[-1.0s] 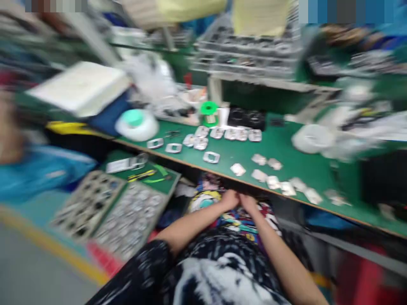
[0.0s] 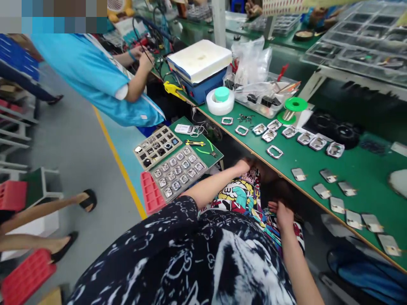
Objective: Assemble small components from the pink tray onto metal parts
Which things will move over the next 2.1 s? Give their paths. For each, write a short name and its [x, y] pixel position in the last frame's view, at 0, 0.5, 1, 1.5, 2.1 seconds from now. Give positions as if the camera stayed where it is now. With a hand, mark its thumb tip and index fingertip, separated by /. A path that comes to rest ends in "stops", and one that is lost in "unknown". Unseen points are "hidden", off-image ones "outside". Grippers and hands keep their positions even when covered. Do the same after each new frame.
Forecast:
right hand: [279, 196]/[273, 198] [270, 194]/[267, 195] [261, 196]/[260, 197] stops

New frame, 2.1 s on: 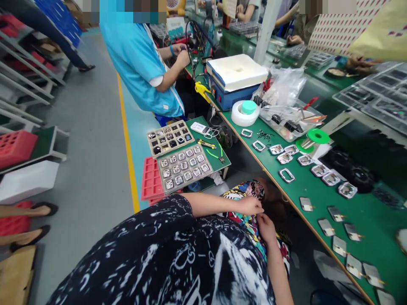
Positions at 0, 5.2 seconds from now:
left hand: [263, 211]/[258, 214] [257, 230]/[255, 226]
right hand: [258, 217]/[256, 218] [257, 222]/[258, 233]

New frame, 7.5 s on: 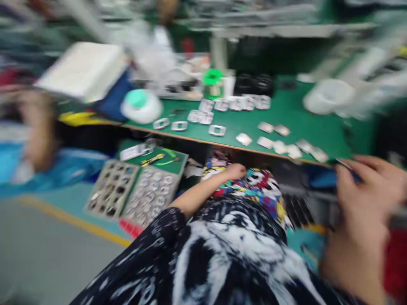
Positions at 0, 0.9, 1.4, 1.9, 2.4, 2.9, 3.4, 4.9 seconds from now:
small thin black component: [348, 170] [268, 170] [263, 167] [264, 162] [264, 167] [259, 173] [265, 176] [267, 175]
left hand: [246, 175]/[244, 178] [262, 173]/[266, 170] [258, 170]/[263, 168] [262, 170]/[263, 169] [265, 178]/[269, 169] unknown
right hand: [329, 155]/[324, 155] [269, 172]/[261, 170] [265, 171]/[258, 163] [262, 171]/[255, 164] [261, 170]/[257, 163] [259, 176]/[256, 170] [263, 182]/[257, 182] [263, 178]/[259, 185]

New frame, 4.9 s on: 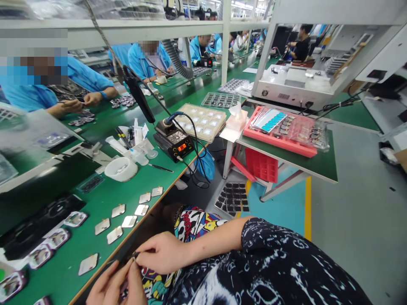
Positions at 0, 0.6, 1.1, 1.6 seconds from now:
small thin black component: [134, 255] [135, 253] [139, 253] [142, 251]
left hand: [141, 265]/[135, 264] [136, 260]/[132, 266] [140, 261]/[137, 258] [144, 255]/[140, 256]
right hand: [136, 260]/[142, 268] [138, 258]/[146, 264] [143, 256]/[146, 265] [145, 255]/[148, 263]

